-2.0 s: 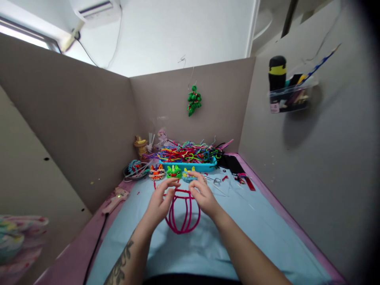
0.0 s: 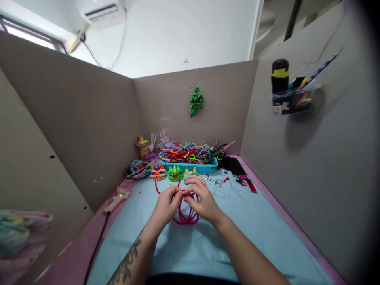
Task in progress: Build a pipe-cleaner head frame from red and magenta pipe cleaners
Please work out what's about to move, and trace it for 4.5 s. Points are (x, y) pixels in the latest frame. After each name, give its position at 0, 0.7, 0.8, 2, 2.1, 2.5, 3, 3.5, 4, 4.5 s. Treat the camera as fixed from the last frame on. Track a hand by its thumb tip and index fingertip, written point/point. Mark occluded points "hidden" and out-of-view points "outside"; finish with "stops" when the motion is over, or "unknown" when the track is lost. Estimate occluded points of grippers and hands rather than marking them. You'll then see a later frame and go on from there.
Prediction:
magenta pipe-cleaner frame: (185, 208) (185, 205) (186, 197) (184, 190) (181, 183) (177, 192) (181, 189) (186, 188) (182, 189) (179, 188)
left hand: (182, 191)/(182, 198) (185, 194)/(181, 190) (183, 195)/(182, 192) (171, 183)/(169, 180) (169, 186)/(169, 182) (172, 188)/(171, 184) unknown
right hand: (185, 197)/(184, 195) (186, 197)/(185, 197) (186, 195)/(186, 198) (205, 176)/(198, 173) (194, 182)/(191, 180) (188, 187)/(187, 187) (185, 188)/(184, 190) (190, 185)/(190, 190) (191, 186)/(189, 184) (190, 187)/(191, 182)

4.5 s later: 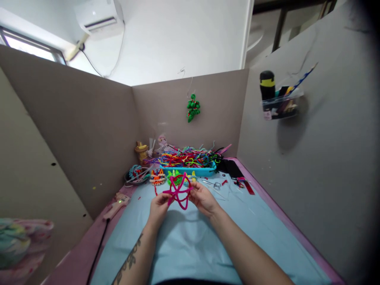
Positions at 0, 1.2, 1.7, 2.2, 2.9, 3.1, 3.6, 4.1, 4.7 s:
magenta pipe-cleaner frame: (179, 192) (178, 190) (177, 186) (179, 189) (180, 190) (179, 191) (183, 185) stops
left hand: (175, 199)/(173, 198) (172, 196)/(170, 196) (171, 196)/(170, 195) (171, 193)/(170, 190) (175, 195)/(174, 195) (176, 196)/(175, 197) (181, 196)/(182, 199) (182, 193)/(182, 200) (182, 192)/(185, 201)
right hand: (190, 190)/(191, 186) (183, 200)/(181, 190) (185, 193)/(183, 190) (185, 192)/(184, 191) (186, 193)/(187, 193) (186, 192)/(188, 192) (183, 194)/(183, 198) (182, 195)/(182, 194) (184, 191)/(183, 197)

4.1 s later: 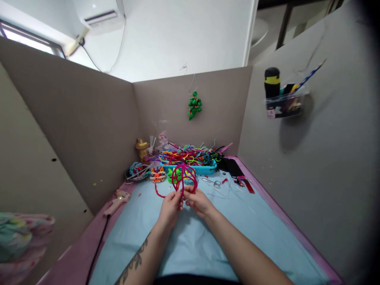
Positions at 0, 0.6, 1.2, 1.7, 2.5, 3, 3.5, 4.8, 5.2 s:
magenta pipe-cleaner frame: (184, 180) (185, 180) (184, 184) (183, 187) (184, 199) (184, 204) (183, 204) (182, 193) (184, 198)
left hand: (182, 190)/(183, 197) (183, 190)/(185, 198) (181, 189)/(181, 194) (180, 190)/(182, 196) (181, 195)/(184, 193) stops
right hand: (183, 192)/(182, 192) (185, 189)/(183, 194) (185, 192)/(182, 192) (187, 190)/(184, 192) (186, 192)/(183, 194) (183, 194)/(185, 197) (184, 198)/(180, 198) (183, 194)/(185, 204) (184, 195)/(184, 199)

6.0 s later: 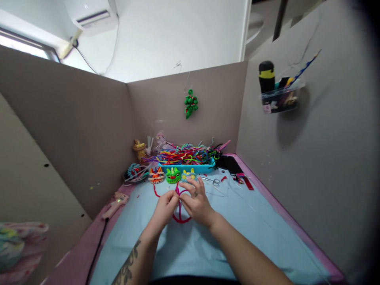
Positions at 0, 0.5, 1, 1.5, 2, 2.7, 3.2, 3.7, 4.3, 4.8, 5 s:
magenta pipe-cleaner frame: (182, 204) (178, 190) (178, 192) (179, 198) (182, 201) (181, 202) (182, 193) (178, 204) (184, 198) stops
left hand: (178, 195)/(177, 202) (172, 191)/(174, 195) (166, 206)/(175, 207) (162, 202)/(167, 197) (165, 203)/(170, 201) (173, 191)/(174, 186) (173, 192)/(169, 183) (174, 193)/(176, 190) (172, 197)/(170, 186) (184, 203)/(183, 189) (179, 196)/(175, 185)
right hand: (183, 198)/(178, 199) (188, 188)/(189, 179) (183, 195)/(182, 196) (198, 198)/(189, 194) (196, 205)/(187, 200) (183, 193)/(183, 195) (187, 184)/(184, 183) (184, 190)/(180, 183) (190, 182)/(186, 182) stops

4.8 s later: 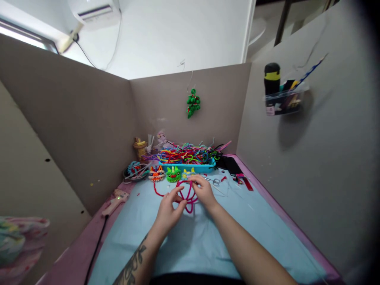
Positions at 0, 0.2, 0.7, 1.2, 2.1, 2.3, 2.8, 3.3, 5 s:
magenta pipe-cleaner frame: (186, 196) (186, 195) (182, 197) (181, 194) (183, 190) (179, 191) (179, 187) (178, 189) (188, 175)
left hand: (186, 201)/(185, 187) (181, 195)/(177, 184) (172, 190)/(168, 181) (169, 189)/(166, 180) (176, 193)/(174, 182) (177, 193)/(173, 182) (174, 195)/(173, 182) (170, 196)/(171, 188) (154, 166)/(157, 167)
right hand: (192, 182)/(187, 181) (193, 181)/(188, 181) (189, 192)/(186, 187) (193, 188)/(193, 185) (194, 181)/(193, 176) (192, 186)/(188, 183) (185, 192)/(183, 194) (187, 192)/(183, 192) (200, 176)/(194, 176)

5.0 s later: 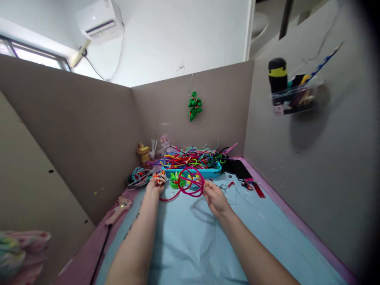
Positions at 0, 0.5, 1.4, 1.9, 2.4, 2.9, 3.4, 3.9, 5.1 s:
magenta pipe-cleaner frame: (191, 182) (202, 190) (204, 189) (203, 187) (202, 188) (202, 190) (201, 190) (208, 189) (197, 194)
red and orange pipe-cleaner lion head: (159, 179) (175, 189) (188, 197) (186, 195) (185, 195) (183, 196) (184, 195) (179, 194) (180, 191)
left hand: (157, 172)/(160, 172) (171, 193)/(174, 188) (184, 203)/(185, 192) (184, 204)/(183, 190) (183, 203)/(181, 189) (181, 202)/(180, 189) (180, 202)/(182, 190) (178, 202)/(175, 186) (182, 202)/(180, 193)
right hand: (203, 183)/(198, 183) (212, 183)/(208, 188) (209, 182)/(208, 183) (209, 182)/(207, 180) (207, 185)/(207, 179) (205, 186)/(206, 182) (205, 186)/(207, 182) (205, 188)/(208, 185) (202, 190)/(201, 195)

